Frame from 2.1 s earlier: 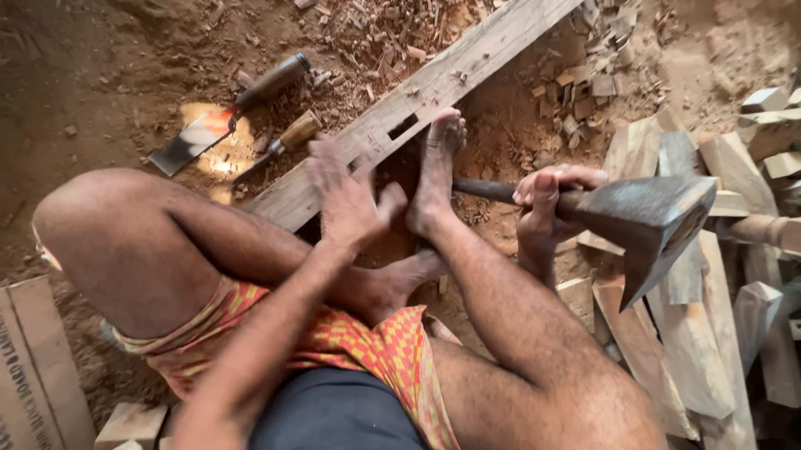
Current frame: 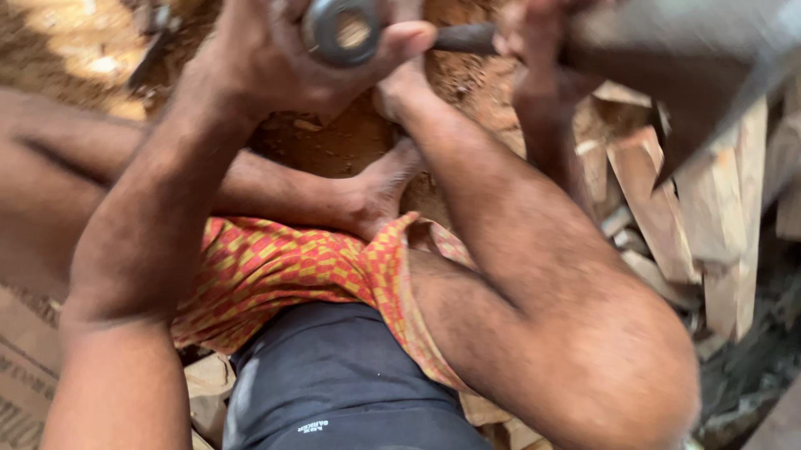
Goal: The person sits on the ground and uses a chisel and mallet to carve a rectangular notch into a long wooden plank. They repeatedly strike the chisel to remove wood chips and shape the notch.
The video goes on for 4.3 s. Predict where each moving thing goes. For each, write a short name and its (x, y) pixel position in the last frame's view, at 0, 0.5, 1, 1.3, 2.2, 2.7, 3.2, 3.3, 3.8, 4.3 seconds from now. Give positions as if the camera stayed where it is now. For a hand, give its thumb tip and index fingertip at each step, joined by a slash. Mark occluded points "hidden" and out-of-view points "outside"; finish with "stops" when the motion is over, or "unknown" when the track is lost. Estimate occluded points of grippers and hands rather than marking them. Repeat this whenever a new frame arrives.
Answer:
wide chisel with metal-ringed wooden handle: (342, 32) outside outside outside outside outside outside outside (370, 1) hidden
iron-headed adze used as a mallet: (651, 50) outside outside outside outside outside (685, 22) (686, 31) (588, 51) (449, 4)
left hand: (398, 45)/(362, 31) outside (425, 6)/outside outside (485, 3)/(437, 2) outside outside/(387, 1) outside (416, 25)/(396, 7) (377, 34)/outside
right hand: outside (507, 40)/(530, 8) (574, 86)/(555, 60) outside (696, 120)/(749, 4) (349, 46)/outside (555, 69)/(542, 41) (456, 36)/(466, 14) (363, 53)/(380, 34) (434, 49)/(442, 11)

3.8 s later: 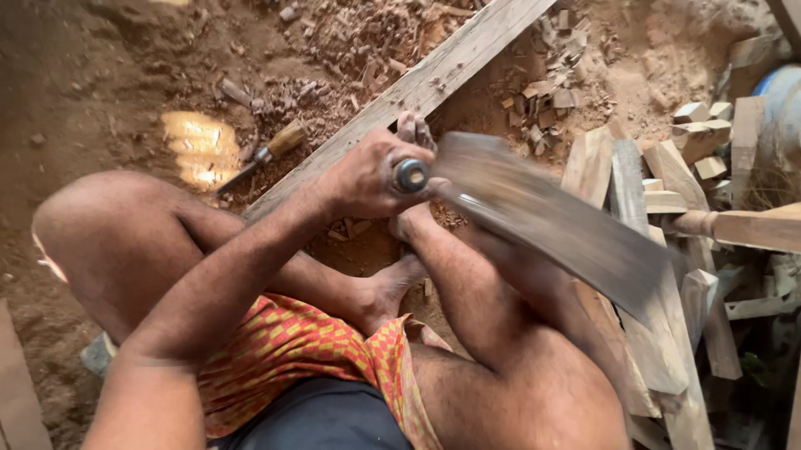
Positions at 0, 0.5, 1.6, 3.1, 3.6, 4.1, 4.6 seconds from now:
wide chisel with metal-ringed wooden handle: (408, 176) hidden (340, 198) (352, 143) (351, 104) (398, 117) (392, 145)
iron-headed adze used as a mallet: (538, 219) (453, 183) (444, 197) (523, 198) (522, 195) (620, 224) (687, 254)
left hand: (435, 193)/(423, 181) (408, 193)/(419, 171) (373, 180)/(368, 175) (392, 154)/(361, 165) (411, 88)/(383, 102) (449, 149)/(422, 116) (432, 156)/(413, 153)
right hand: (388, 200)/(400, 190) (443, 206)/(448, 186) (424, 218)/(415, 197) (408, 135)/(403, 116) (393, 134)/(394, 118) (573, 211)/(580, 199) (614, 238)/(604, 228)

